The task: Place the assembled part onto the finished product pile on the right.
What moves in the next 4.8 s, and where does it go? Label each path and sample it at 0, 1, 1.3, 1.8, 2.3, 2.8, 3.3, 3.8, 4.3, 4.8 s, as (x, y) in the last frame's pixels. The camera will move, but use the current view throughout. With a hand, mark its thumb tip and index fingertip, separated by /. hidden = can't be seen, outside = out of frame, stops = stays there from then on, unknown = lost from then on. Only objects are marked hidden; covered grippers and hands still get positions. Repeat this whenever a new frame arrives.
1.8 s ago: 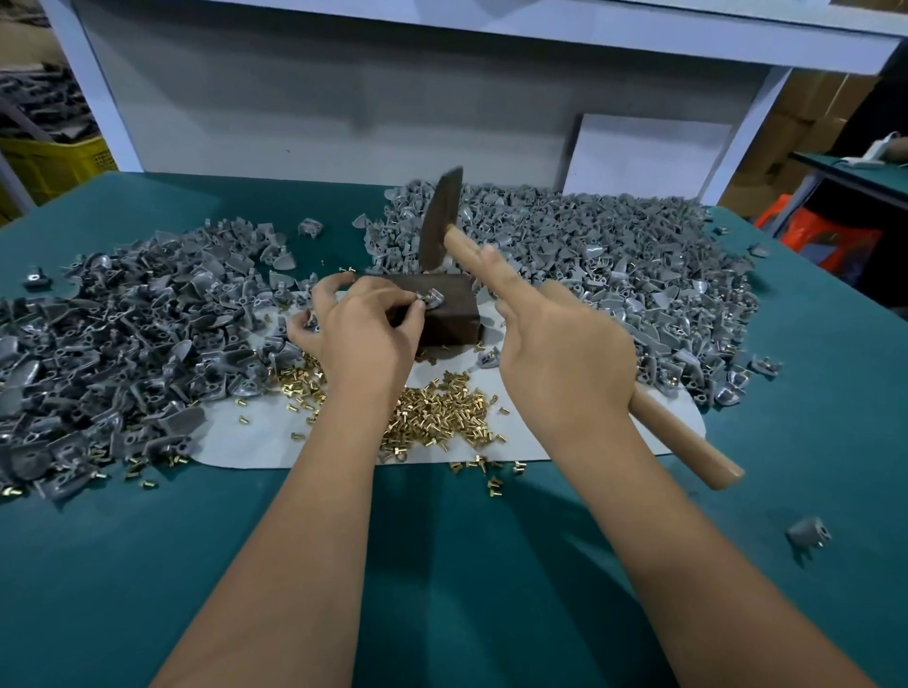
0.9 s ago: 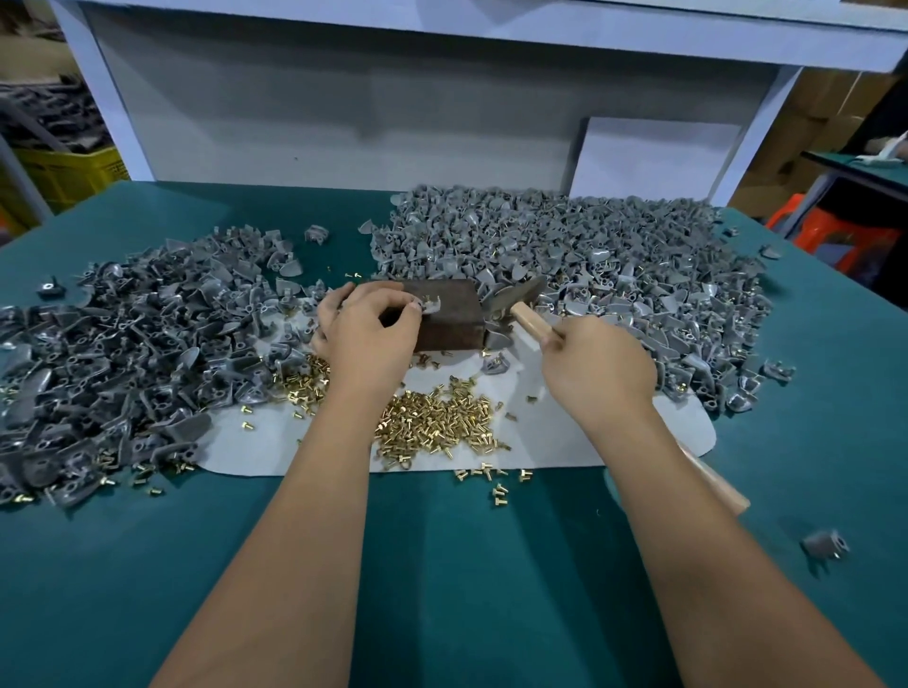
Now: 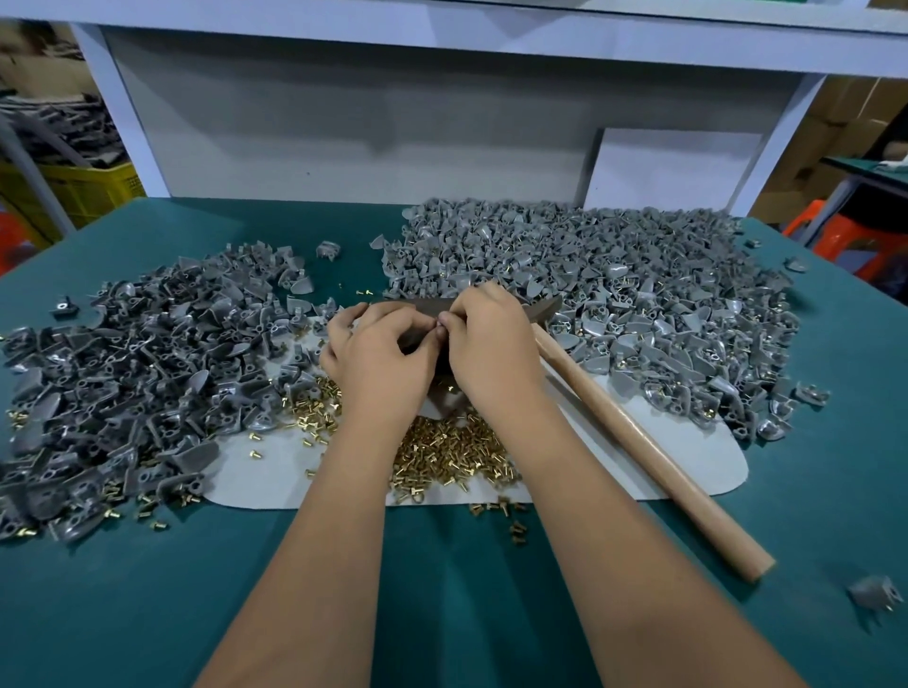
wooden-handled hammer: (621, 423) (621, 423) (615, 412) (607, 351) (579, 370) (604, 361) (604, 408) (613, 421) stops
left hand: (439, 320)/(440, 328) (443, 321)/(440, 325) (439, 321)/(442, 330) (440, 320)/(440, 328) (438, 319)/(438, 328) (432, 317)/(438, 327) (430, 316)/(439, 330) (433, 321)/(432, 324) (431, 327)/(431, 321) (406, 295)/(417, 295)
right hand: (447, 307)/(454, 315) (476, 290)/(470, 315) (559, 367)/(575, 365) (540, 296)/(515, 225) (512, 321)/(475, 255) (566, 298)/(560, 246) (546, 350)/(544, 357) (449, 307)/(446, 322) (456, 316)/(457, 295) (460, 314)/(455, 326)

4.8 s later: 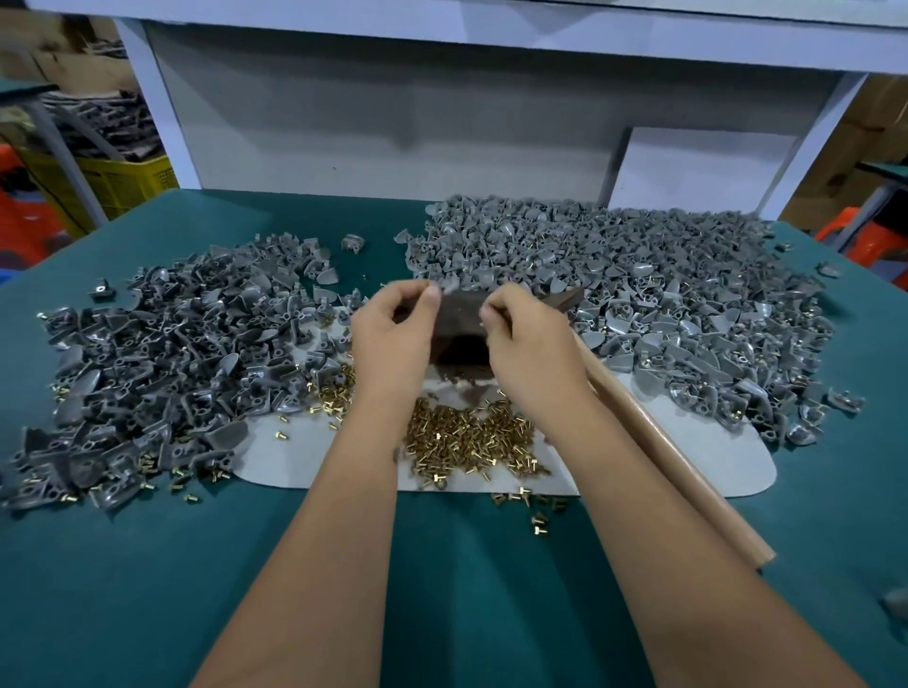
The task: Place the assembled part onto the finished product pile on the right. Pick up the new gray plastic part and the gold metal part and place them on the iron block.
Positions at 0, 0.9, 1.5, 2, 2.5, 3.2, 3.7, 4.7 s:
small gray plastic part: hidden (346, 252) (460, 314) (468, 316) (470, 319) (463, 313) stops
small gold rivet: hidden hidden (496, 320) (492, 313) (475, 316) hidden hidden hidden
left hand: (432, 286)/(443, 286) (341, 270)/(354, 260) (445, 304)/(451, 303) (452, 309)/(457, 306) (459, 312)/(463, 308) stops
right hand: (485, 306)/(480, 319) (410, 393)/(405, 394) (499, 319)/(487, 308) (497, 314)/(483, 305) (484, 318)/(458, 275) (478, 312)/(440, 284) (473, 310)/(448, 276) (473, 306)/(467, 317)

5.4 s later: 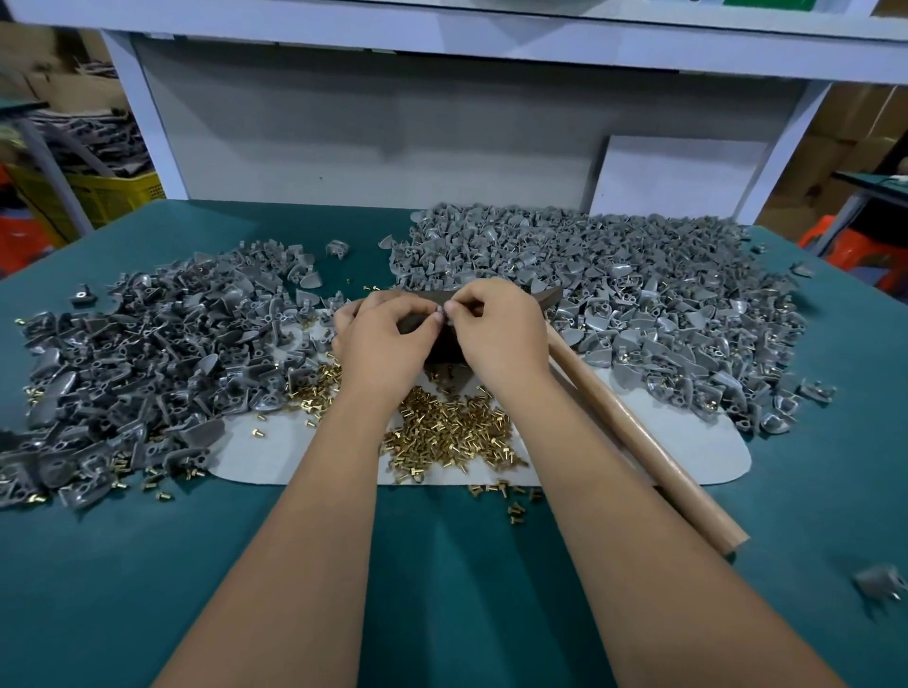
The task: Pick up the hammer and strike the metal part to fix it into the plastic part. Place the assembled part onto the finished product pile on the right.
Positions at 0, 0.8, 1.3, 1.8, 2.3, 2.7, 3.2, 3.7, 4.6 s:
wooden-handled hammer: (619, 411) (618, 402) (611, 344) (580, 331) (583, 340) (580, 344) (598, 373) (619, 408) (614, 416)
left hand: (437, 308)/(439, 303) (437, 307)/(439, 306) (437, 307)/(439, 308) (434, 307)/(430, 303) (436, 305)/(434, 303) (435, 305)/(433, 302) (433, 303)/(439, 307) (436, 308)/(443, 310) (391, 306)/(403, 266)
right hand: (451, 298)/(446, 309) (542, 306)/(542, 302) (561, 298)/(564, 273) (520, 292)/(489, 221) (528, 306)/(492, 230) (525, 306)/(492, 238) (564, 324)/(554, 318) (529, 310)/(536, 294) (436, 347)/(444, 298)

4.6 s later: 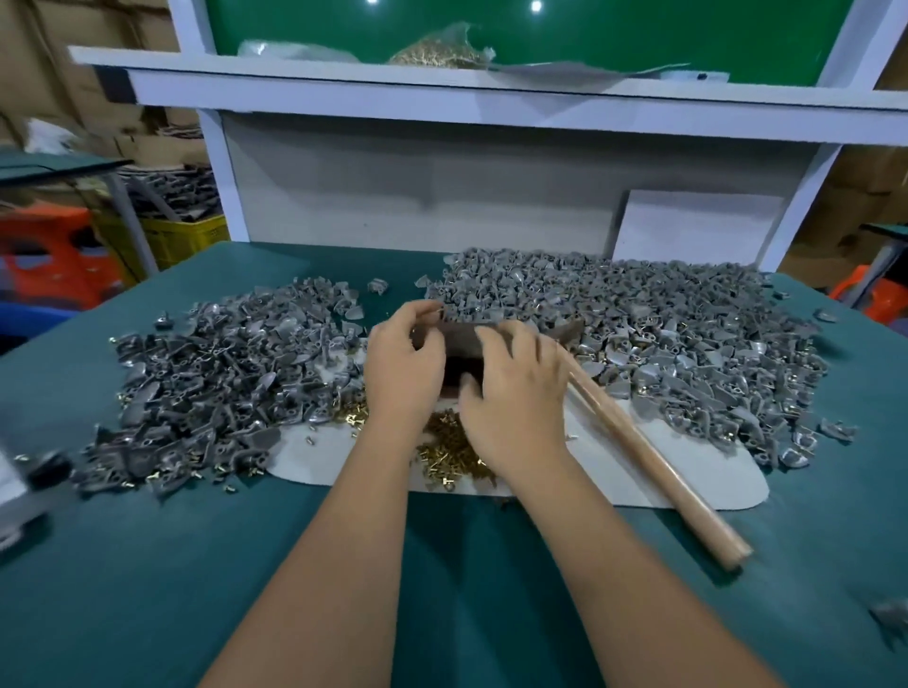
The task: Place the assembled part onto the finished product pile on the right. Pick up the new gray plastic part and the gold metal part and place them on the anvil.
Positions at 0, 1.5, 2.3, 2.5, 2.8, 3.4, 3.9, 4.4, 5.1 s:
small gold rivet: hidden hidden (511, 353) (511, 355) (509, 354) (514, 355) hidden hidden (485, 344)
left hand: (428, 335)/(440, 300) (419, 312)/(424, 302) (452, 348)/(472, 336) (456, 340)/(464, 323) (478, 334)/(456, 332) (465, 341)/(470, 321) (470, 341)/(476, 341) stops
right hand: (468, 371)/(476, 328) (470, 368)/(462, 363) (518, 350)/(506, 344) (515, 353)/(509, 343) (512, 352)/(506, 344) (517, 352)/(508, 346) (480, 338)/(475, 340) (490, 335)/(482, 343) (506, 325)/(487, 330)

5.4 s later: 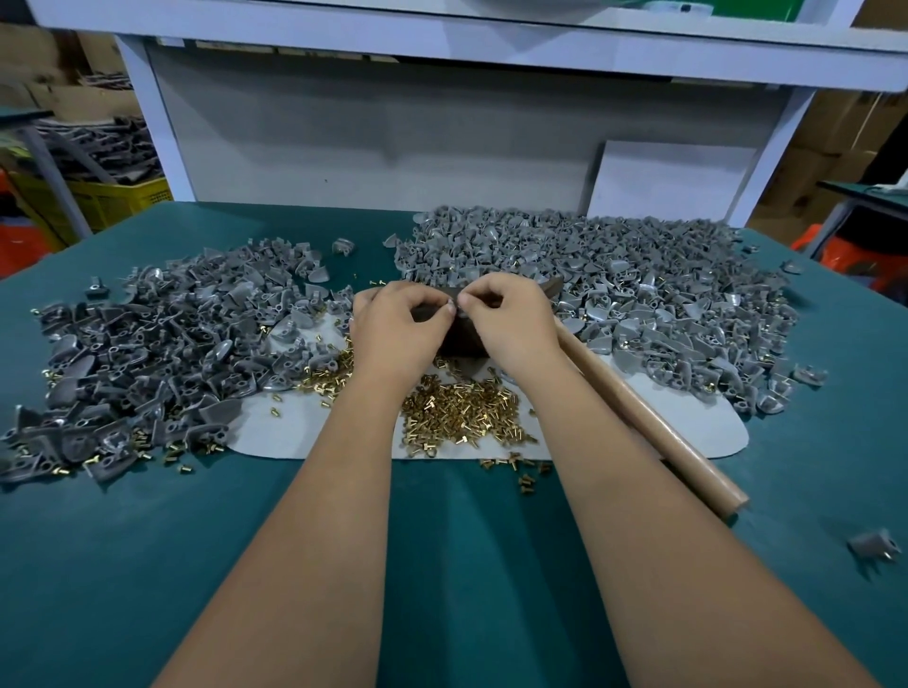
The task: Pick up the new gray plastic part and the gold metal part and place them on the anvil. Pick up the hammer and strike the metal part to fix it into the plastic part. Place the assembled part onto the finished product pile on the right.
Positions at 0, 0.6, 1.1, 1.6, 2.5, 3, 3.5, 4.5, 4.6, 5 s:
wooden-handled hammer: (621, 390) (621, 390) (621, 390) (614, 372) (615, 308) (614, 317) (612, 311) (608, 302) (612, 315) (594, 348)
right hand: (459, 295)/(454, 300) (465, 291)/(458, 299) (472, 284)/(459, 290) (555, 316)/(565, 336) (530, 276)/(500, 245) (526, 284)/(489, 235) (518, 279)/(483, 234) (528, 272)/(490, 234) (524, 290)/(491, 263) (557, 302)/(547, 283)

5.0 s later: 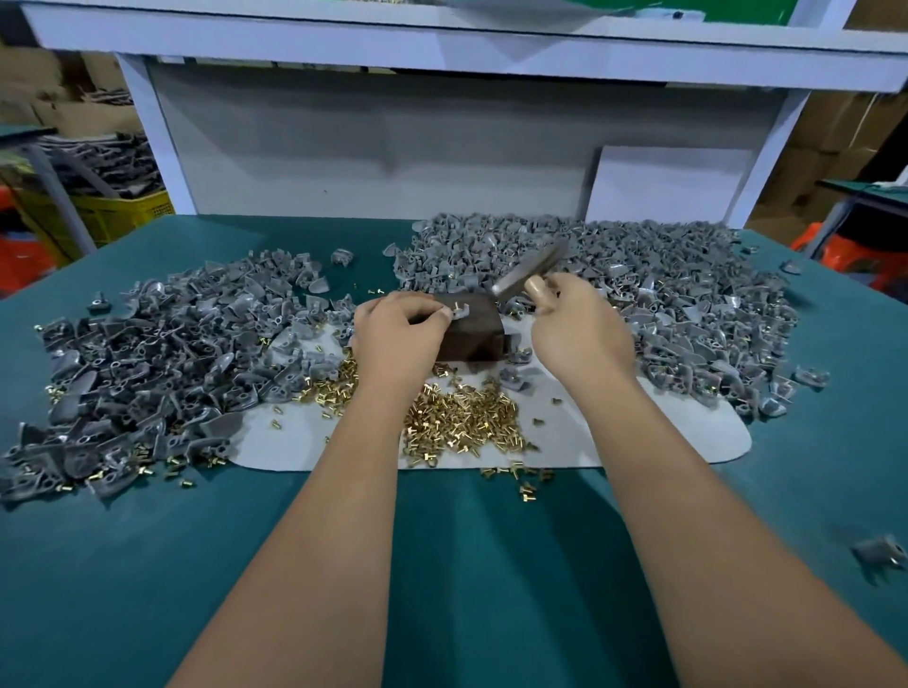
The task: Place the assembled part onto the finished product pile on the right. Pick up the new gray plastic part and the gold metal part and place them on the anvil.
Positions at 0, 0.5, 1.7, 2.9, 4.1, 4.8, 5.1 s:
wooden-handled hammer: (593, 355) (614, 399) stops
left hand: (445, 305)/(455, 309) (449, 308)/(453, 304) (436, 295)/(451, 297) (352, 350)/(371, 333) (355, 295)/(370, 285) (429, 309)/(431, 292) (434, 309)/(436, 302)
right hand: (555, 309)/(545, 290) (498, 299)/(505, 287) (459, 315)/(453, 296) (398, 396)/(403, 396) (409, 379)/(414, 379) (437, 340)/(430, 344) (476, 307)/(468, 310)

